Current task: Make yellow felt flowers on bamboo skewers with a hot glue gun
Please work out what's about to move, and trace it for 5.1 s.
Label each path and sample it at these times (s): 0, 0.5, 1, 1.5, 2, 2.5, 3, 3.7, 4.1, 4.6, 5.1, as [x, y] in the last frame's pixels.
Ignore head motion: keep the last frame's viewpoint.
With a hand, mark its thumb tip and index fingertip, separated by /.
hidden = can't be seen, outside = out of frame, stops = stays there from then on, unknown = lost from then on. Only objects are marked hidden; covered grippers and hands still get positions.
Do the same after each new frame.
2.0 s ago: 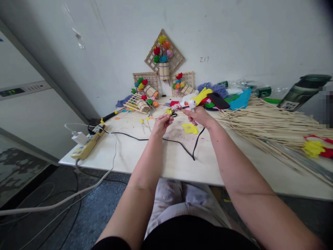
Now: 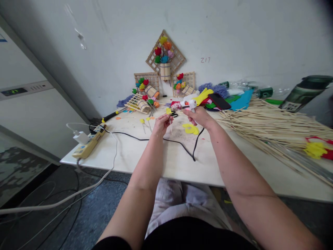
white hot glue gun: [187, 107] [186, 107] [186, 107] [187, 107] [188, 105] [180, 114] [171, 128] [176, 130] stops
yellow felt flower on a bamboo skewer: [169, 111] [168, 110] [168, 110] [168, 110] [167, 110] [159, 106] [163, 106] [171, 108] stops
left hand: [170, 115]/[169, 115] [170, 115]/[169, 115] [170, 115]/[169, 114] [170, 115]/[169, 114] [169, 114]/[168, 114] [162, 110]/[160, 110] [166, 110]/[164, 111] [172, 113]/[171, 113] stops
right hand: [181, 111]/[189, 118] [179, 114]/[187, 118] [180, 114]/[186, 118] [181, 114]/[187, 118] [182, 112]/[186, 117] [179, 119]/[181, 116] [170, 131]/[175, 129] [192, 131]/[192, 128] stops

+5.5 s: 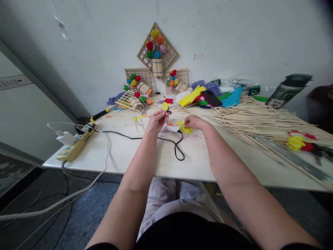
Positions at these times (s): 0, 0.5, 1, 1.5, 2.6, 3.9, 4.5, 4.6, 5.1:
small yellow felt petal: hidden [184, 120] [179, 108] [172, 108] [171, 109] [171, 109] [171, 109] [170, 109] hidden
right hand: [186, 127]/[185, 127] [183, 120]/[183, 120] [180, 110]/[181, 110] [172, 109]/[175, 111] [171, 108]/[175, 110] [173, 107]/[175, 109] [174, 107]/[175, 108] [172, 108]/[175, 108] [170, 112]/[173, 110]

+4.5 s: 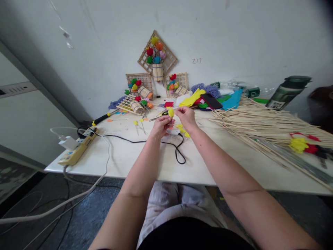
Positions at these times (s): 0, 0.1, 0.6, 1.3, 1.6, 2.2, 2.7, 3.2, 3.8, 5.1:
right hand: [174, 111]/[175, 112] [173, 111]/[175, 111] [171, 115]/[173, 114] [173, 114]/[173, 116] [173, 114]/[173, 117] [178, 111]/[177, 113] [181, 109]/[182, 110] [175, 114]/[175, 115] [174, 114]/[175, 116] [173, 111]/[174, 114]

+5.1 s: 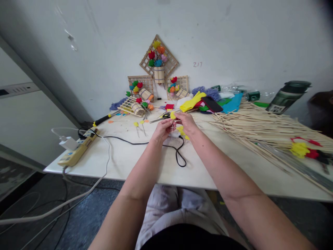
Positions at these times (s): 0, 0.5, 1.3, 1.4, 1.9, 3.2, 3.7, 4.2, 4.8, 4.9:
yellow felt flower on a bamboo skewer: [173, 116] [174, 116] [174, 116] [174, 116] [165, 111] [159, 115] stops
left hand: [174, 121]/[173, 120] [175, 122]/[174, 121] [175, 122]/[175, 122] [175, 122]/[176, 121] [168, 116]/[167, 116] [163, 115]/[161, 119] [158, 113]/[159, 118] [157, 112]/[158, 118] stops
right hand: [174, 113]/[175, 116] [172, 115]/[176, 117] [171, 116]/[176, 118] [171, 116]/[177, 118] [173, 116]/[171, 118] [171, 123]/[170, 125] stops

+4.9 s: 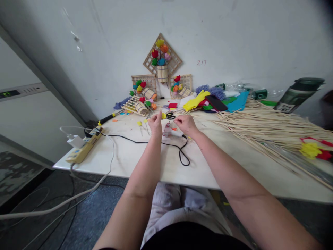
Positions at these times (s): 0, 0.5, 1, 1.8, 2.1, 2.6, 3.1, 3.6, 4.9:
yellow felt flower on a bamboo skewer: [163, 116] [164, 117] [162, 116] [163, 116] [162, 116] [161, 114] [158, 113] [156, 113] [154, 108]
left hand: [161, 111]/[162, 119] [162, 112]/[162, 118] [167, 114]/[166, 117] [160, 112]/[161, 117] [158, 111]/[160, 117] [163, 111]/[163, 118] [161, 112]/[162, 117] [159, 111]/[160, 117] [168, 113]/[169, 118]

